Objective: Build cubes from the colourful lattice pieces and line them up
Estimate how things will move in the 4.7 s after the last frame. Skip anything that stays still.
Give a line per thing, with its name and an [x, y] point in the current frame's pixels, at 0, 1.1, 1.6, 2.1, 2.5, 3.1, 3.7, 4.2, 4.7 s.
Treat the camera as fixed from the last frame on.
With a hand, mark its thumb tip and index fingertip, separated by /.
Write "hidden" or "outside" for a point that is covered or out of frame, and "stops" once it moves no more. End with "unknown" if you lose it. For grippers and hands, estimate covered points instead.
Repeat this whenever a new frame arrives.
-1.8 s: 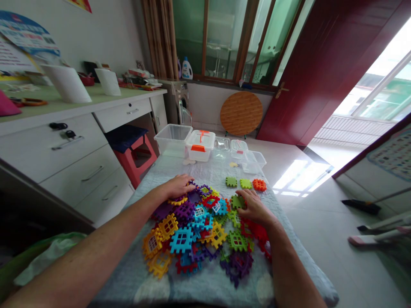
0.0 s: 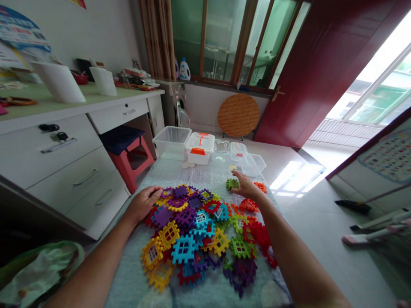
right hand: [235, 189]/[231, 172] [234, 204]/[226, 200] [230, 209]/[224, 205] [234, 210]/[225, 205] [211, 207]/[204, 204] [179, 214]/[183, 216] [184, 209]/[183, 210] [205, 201]/[200, 199] [192, 225]/[190, 221]

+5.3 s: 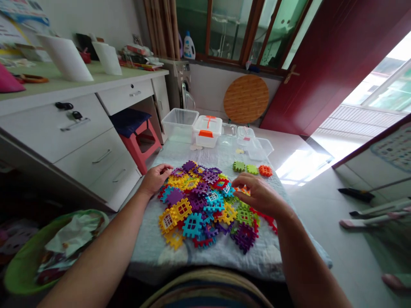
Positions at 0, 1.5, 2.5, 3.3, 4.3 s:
purple window lattice piece: hidden hidden [209, 174] [206, 174] [224, 162]
right hand: [234, 194]/[232, 191] [227, 175]/[225, 170] [209, 183]/[214, 175] [208, 183]/[212, 172] [224, 169]/[224, 163]

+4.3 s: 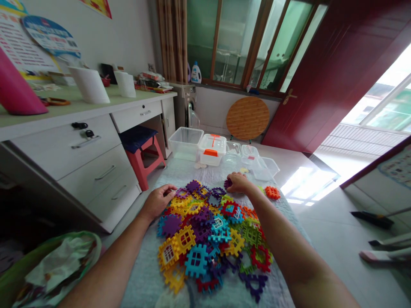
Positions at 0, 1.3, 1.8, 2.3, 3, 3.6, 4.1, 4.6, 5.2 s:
dark purple solid lattice piece: hidden hidden hidden [216, 200] [220, 193] [216, 203] stops
right hand: [228, 190]/[228, 183] [223, 197]/[214, 188] [216, 205]/[214, 199] [217, 197]/[214, 198] [222, 196]/[220, 198] [213, 210]/[217, 199] stops

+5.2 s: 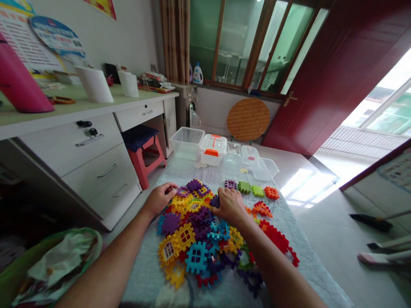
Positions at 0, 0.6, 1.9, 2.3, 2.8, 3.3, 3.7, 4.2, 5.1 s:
dark purple solid lattice piece: [215, 201] [221, 180] [218, 183] [217, 181] hidden hidden hidden hidden hidden
purple solid lattice piece: [193, 185] [193, 185] [193, 185] [193, 185] [193, 185] [193, 180] [203, 188] [202, 189] [218, 180]
right hand: [213, 207]/[220, 198] [221, 187]/[223, 177] [216, 190]/[218, 180] [217, 189]/[216, 179] [205, 187]/[201, 175] [199, 187]/[191, 175] [210, 193]/[201, 186] [208, 197]/[199, 186] [222, 186]/[219, 176]

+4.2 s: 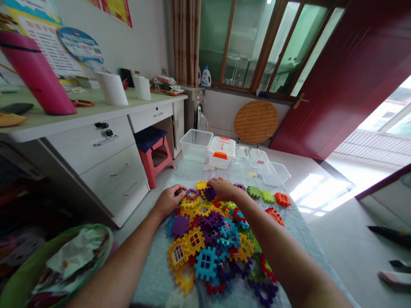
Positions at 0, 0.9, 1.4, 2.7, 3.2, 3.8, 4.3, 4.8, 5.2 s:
purple solid lattice piece: [211, 192] [226, 184] stops
left hand: [187, 193]/[187, 192] [186, 193]/[187, 192] [186, 193]/[187, 192] [185, 191]/[184, 189] [184, 191]/[183, 189] [203, 192]/[205, 184] [201, 178]/[204, 176] [209, 195]/[212, 195] [207, 203]/[213, 199]
right hand: [217, 200]/[208, 189] [230, 190]/[227, 180] [226, 194]/[224, 183] [265, 203]/[261, 194] [265, 212]/[259, 207] [269, 212]/[264, 209] stops

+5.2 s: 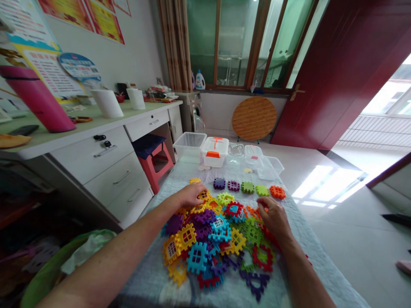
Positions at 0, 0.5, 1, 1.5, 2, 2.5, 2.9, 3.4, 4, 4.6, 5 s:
yellow window lattice piece: [204, 196] [194, 177] [196, 181] [196, 181] [197, 181] [205, 182] stops
purple open lattice piece: [186, 193] [186, 193] [186, 193] [186, 193] [186, 193] hidden hidden hidden hidden [184, 181] [187, 191]
left hand: [201, 201]/[207, 197] [193, 174]/[195, 175] [197, 185]/[197, 176] [194, 188]/[196, 178] [193, 187]/[197, 181] [201, 188]/[205, 183] [199, 188]/[204, 184] [199, 188]/[207, 178] [203, 201]/[198, 192] [186, 182]/[184, 182] [186, 191]/[186, 190]

